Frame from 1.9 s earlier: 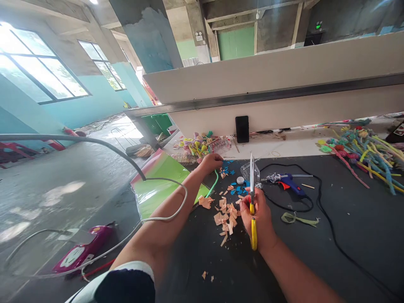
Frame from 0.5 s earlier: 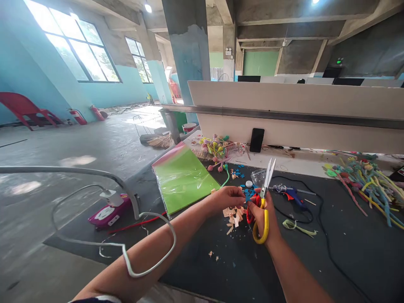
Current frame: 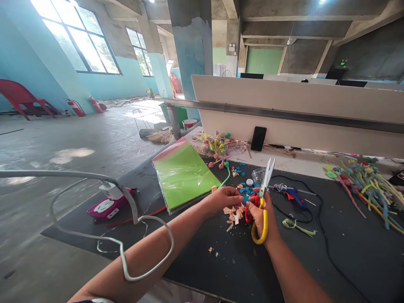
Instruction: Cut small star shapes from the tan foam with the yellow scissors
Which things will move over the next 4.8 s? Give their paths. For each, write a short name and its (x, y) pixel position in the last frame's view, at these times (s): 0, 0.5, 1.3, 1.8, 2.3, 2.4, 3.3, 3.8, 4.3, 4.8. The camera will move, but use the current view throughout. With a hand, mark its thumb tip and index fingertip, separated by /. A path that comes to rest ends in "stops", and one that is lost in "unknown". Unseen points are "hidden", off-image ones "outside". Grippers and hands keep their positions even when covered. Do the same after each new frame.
left hand: (245, 199)/(242, 202) (242, 205)/(240, 202) (238, 174)/(235, 175) (239, 170)/(241, 170) (243, 173)/(243, 174) (242, 172)/(244, 174) (239, 167)/(239, 164) (237, 168)/(240, 168) (236, 167)/(241, 166) (244, 172)/(246, 171)
right hand: (248, 200)/(255, 193) (247, 201)/(254, 192) (254, 195)/(262, 189) stops

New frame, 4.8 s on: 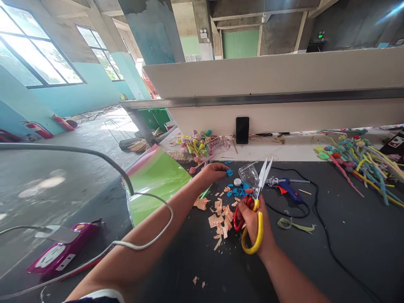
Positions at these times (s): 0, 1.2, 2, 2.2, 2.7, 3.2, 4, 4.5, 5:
yellow and red scissors: (255, 204) (245, 212) (247, 208) stops
blue foam star: (229, 171) (222, 224) (224, 225) (223, 226) (224, 223) (224, 225) (225, 225) (224, 219) (224, 223)
left hand: (228, 174)/(230, 171) (222, 239)/(225, 233) (223, 232)/(223, 231) (222, 234)/(223, 230) (220, 224)/(221, 228) (218, 223)/(217, 225) (222, 231)/(226, 222) (223, 230)/(228, 224) (222, 225)/(223, 218)
right hand: (241, 201)/(248, 192) (227, 220)/(231, 200) (229, 214)/(238, 195) stops

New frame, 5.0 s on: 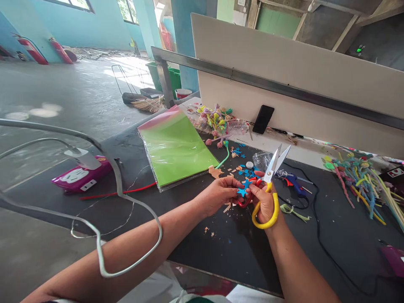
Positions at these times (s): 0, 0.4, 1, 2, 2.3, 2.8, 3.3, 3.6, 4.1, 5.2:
yellow and red scissors: (266, 184) (266, 184) (260, 187) (261, 184) (245, 194) (244, 198) (243, 199) (242, 198) (245, 196) hidden
blue foam star: (242, 191) (243, 190) (241, 201) (237, 172) (210, 141) (221, 158) (219, 160) (219, 160) hidden hidden
left hand: (243, 191)/(242, 188) (244, 196)/(245, 183) (241, 197)/(253, 194) (234, 177)/(233, 177) (207, 151)/(206, 151) (219, 163)/(217, 165) (222, 163)/(218, 167) (221, 163)/(218, 167) (217, 160)/(215, 163) (236, 150)/(235, 147)
right hand: (250, 184)/(259, 173) (250, 185)/(258, 173) (247, 189)/(250, 178) (249, 186)/(251, 178) (241, 200)/(238, 196) (234, 202)/(236, 198) (231, 200)/(234, 199) (232, 197)/(233, 199) (236, 196)/(236, 198) unknown

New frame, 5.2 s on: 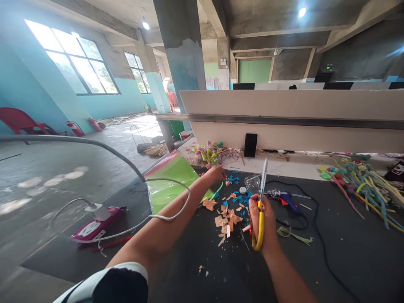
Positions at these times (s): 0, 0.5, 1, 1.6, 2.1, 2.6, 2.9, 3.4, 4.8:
yellow and red scissors: hidden (249, 207) (249, 205) (249, 207) (248, 205) (248, 206) (237, 225) (231, 242) (233, 251)
small blue foam piece: hidden hidden hidden hidden hidden hidden (200, 179) (195, 188) hidden
left hand: (228, 178)/(227, 175) (221, 192)/(221, 189) (226, 199)/(227, 197) (227, 207)/(226, 204) (228, 199)/(226, 196) (231, 185)/(229, 184) (203, 181)/(202, 185) (196, 191)/(195, 194) (195, 193)/(197, 196)

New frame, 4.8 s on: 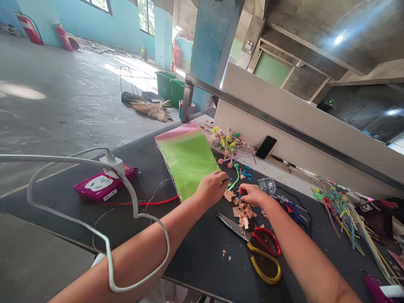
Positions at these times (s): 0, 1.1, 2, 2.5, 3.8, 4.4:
left hand: (227, 181)/(228, 184) (231, 198)/(230, 202) (228, 209)/(223, 211) (230, 212)/(224, 217) (248, 172)/(245, 170) (247, 171)/(243, 168)
right hand: (238, 197)/(237, 192) (275, 177)/(271, 174) (271, 201)/(273, 196) (270, 205)/(271, 197) (261, 226)/(257, 228) (260, 225)/(257, 228)

